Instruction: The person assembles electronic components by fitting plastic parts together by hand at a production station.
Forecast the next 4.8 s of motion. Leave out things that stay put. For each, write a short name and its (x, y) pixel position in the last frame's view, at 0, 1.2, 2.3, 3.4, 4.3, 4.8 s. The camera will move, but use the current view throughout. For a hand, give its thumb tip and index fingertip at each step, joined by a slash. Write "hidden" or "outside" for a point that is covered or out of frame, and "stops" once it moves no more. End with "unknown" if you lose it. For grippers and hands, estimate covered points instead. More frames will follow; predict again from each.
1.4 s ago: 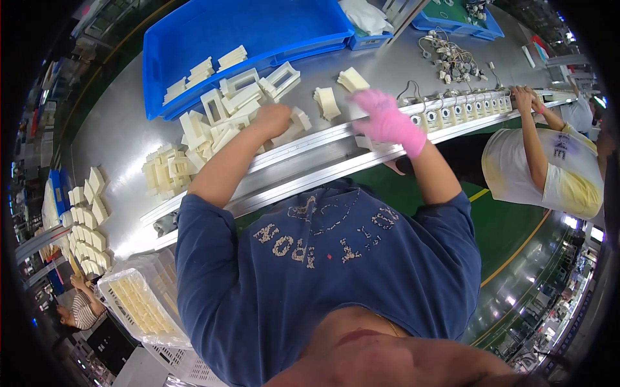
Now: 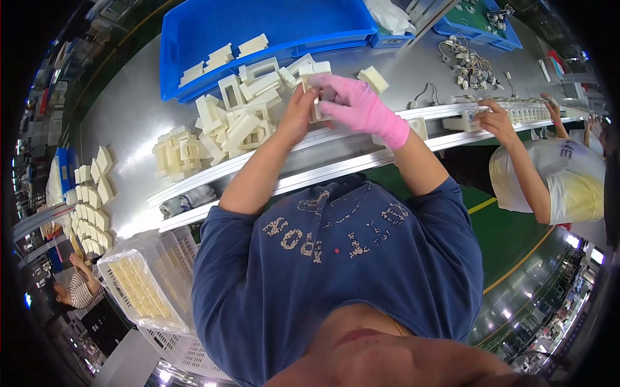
cream plastic insert block: (321, 103) (345, 99) (320, 85) (344, 96) stops
cream plastic housing frame: (312, 97) (511, 117) hidden hidden hidden hidden
cream plastic housing frame: (301, 69) (300, 117) (319, 74) (373, 138) (479, 120) (479, 120)
cream plastic housing frame: hidden hidden (269, 95) (269, 95) (298, 95) (301, 99)
left hand: (313, 85)/(321, 82) (303, 102)/(305, 100) (312, 76)/(317, 71) (342, 128)/(347, 117) (288, 87)/(279, 70) (291, 83)/(279, 74)
right hand: (323, 111)/(312, 87) (372, 86)/(373, 71) (327, 88)/(332, 68) (366, 134)/(364, 127) (364, 85)/(365, 71) (359, 81)/(363, 72)

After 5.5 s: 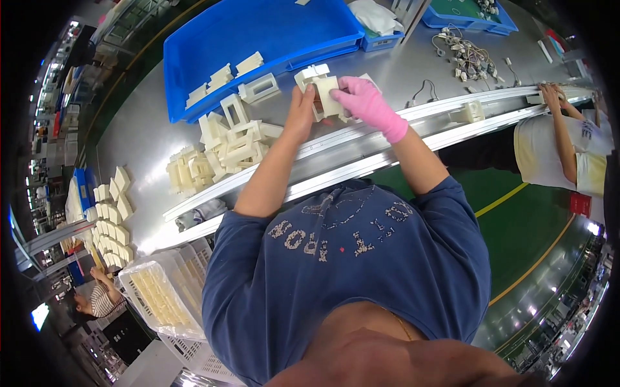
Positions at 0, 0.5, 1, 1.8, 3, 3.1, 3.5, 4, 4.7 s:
cream plastic insert block: (328, 96) (316, 98) (327, 100) (340, 103) (331, 98) (326, 98) (311, 95) (324, 99) (342, 105)
cream plastic housing frame: (314, 89) (312, 89) (335, 137) (467, 111) stops
cream plastic housing frame: (259, 89) (259, 89) (259, 89) (307, 105) (305, 87) (312, 90) (306, 87) (310, 87) (442, 114)
left hand: (310, 85)/(317, 85) (305, 87)/(314, 80) (329, 127)/(339, 127) (303, 117)/(298, 114) (307, 82)/(308, 81) (308, 85)/(311, 84) (294, 86)/(306, 78) (306, 90)/(314, 83) (255, 134)/(255, 117)
right hand: (331, 96)/(335, 98) (321, 102)/(320, 79) (338, 132)/(325, 119) (389, 89)/(385, 75) (334, 91)/(331, 95) (327, 93)/(327, 96) (316, 100)/(320, 72) (316, 103)/(312, 77) (409, 118)/(411, 104)

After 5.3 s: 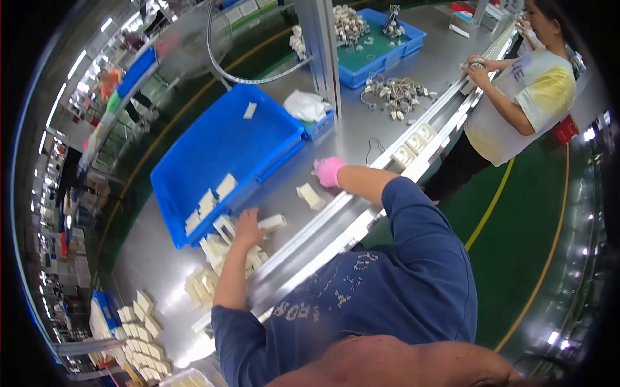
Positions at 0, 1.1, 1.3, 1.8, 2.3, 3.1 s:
cream plastic insert block: (310, 195) (310, 195) (298, 199) (293, 203) (280, 201) (299, 199)
cream plastic housing frame: (268, 223) (264, 200) (277, 205) (275, 203) (268, 199) (285, 203)
left hand: (264, 229)/(258, 211) (256, 195)/(265, 191) (263, 196)/(283, 184) (263, 195)/(281, 188) (267, 197)/(273, 187) (291, 201)/(295, 191)
right hand: (323, 179)/(318, 168) (318, 174)/(315, 167) (300, 193)/(287, 197) (295, 195)/(298, 202) (285, 203)/(278, 184) (293, 197)/(278, 171)

